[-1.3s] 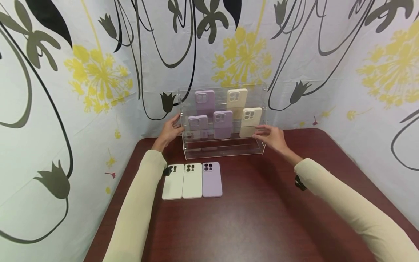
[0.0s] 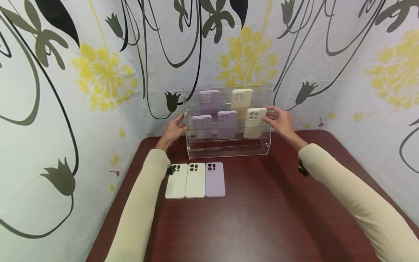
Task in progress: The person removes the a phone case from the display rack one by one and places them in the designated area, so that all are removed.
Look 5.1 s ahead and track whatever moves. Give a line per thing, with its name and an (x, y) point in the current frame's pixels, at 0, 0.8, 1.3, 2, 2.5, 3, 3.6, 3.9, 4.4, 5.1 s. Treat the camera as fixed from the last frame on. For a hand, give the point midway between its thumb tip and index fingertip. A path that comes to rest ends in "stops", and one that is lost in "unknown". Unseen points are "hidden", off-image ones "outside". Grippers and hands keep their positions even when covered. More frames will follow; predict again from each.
cream phone case: (255, 122) (257, 118) (256, 113) (257, 114) (252, 125) (244, 139) (237, 155) (235, 159) (234, 167) (234, 175)
right hand: (268, 113) (270, 110) (271, 105) (272, 104) (266, 112) (256, 126) (248, 142) (246, 145) (245, 152) (244, 161)

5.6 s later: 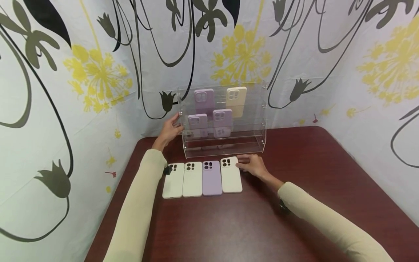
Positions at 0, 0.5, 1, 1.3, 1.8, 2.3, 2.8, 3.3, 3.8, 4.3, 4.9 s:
lavender phone case: (222, 123) (222, 123) (222, 123) (222, 123) (222, 123) (222, 123) (222, 123) (222, 122) (224, 117) (226, 113) (230, 112)
right hand: (240, 161) (240, 163) (240, 163) (240, 159) (236, 139) (237, 125) (234, 117) (233, 116) (236, 110) (239, 107) (242, 106)

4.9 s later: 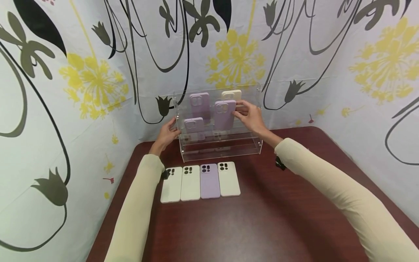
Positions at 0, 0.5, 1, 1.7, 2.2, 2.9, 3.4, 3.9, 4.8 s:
lavender phone case: (225, 115) (227, 124) (232, 133) (239, 143) (244, 149) (245, 158) (246, 168) (247, 172) (247, 176)
right hand: (237, 108) (239, 113) (243, 120) (251, 131) (255, 137) (256, 145) (254, 155) (255, 159) (255, 163)

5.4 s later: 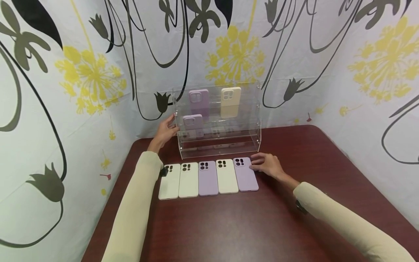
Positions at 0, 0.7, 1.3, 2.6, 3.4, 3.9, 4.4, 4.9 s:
lavender phone case: (194, 127) (194, 127) (194, 127) (194, 127) (194, 127) (194, 125) (196, 119) (202, 115)
right hand: (254, 162) (255, 163) (252, 154) (217, 131) (204, 120) (204, 117) (207, 112) (213, 108)

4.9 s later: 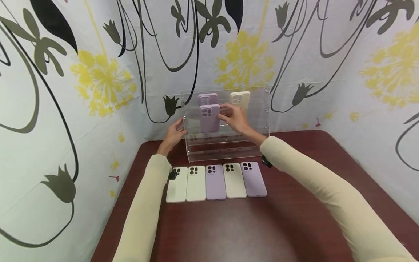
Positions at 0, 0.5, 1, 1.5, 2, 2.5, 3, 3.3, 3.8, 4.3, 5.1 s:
lavender phone case: (210, 119) (221, 117) (232, 119) (243, 130) (257, 140) (268, 150) (271, 159) (272, 164) (273, 172) (273, 177) (274, 178)
right hand: (221, 112) (232, 109) (244, 110) (255, 118) (268, 129) (279, 138) (282, 145) (283, 151) (282, 159) (281, 164) (281, 166)

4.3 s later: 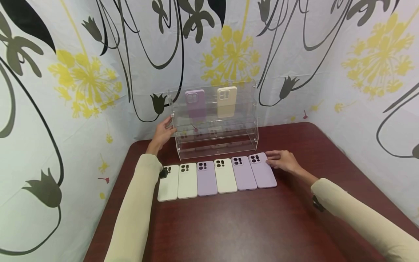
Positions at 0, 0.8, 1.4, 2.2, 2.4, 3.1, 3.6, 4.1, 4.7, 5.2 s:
cream phone case: (227, 102) (227, 102) (227, 102) (227, 102) (227, 102) (227, 102) (227, 102) (223, 100) (229, 93) (234, 87)
right hand: (270, 158) (270, 159) (263, 145) (249, 123) (247, 116) (242, 99) (238, 93) (237, 93) (243, 85) (250, 79)

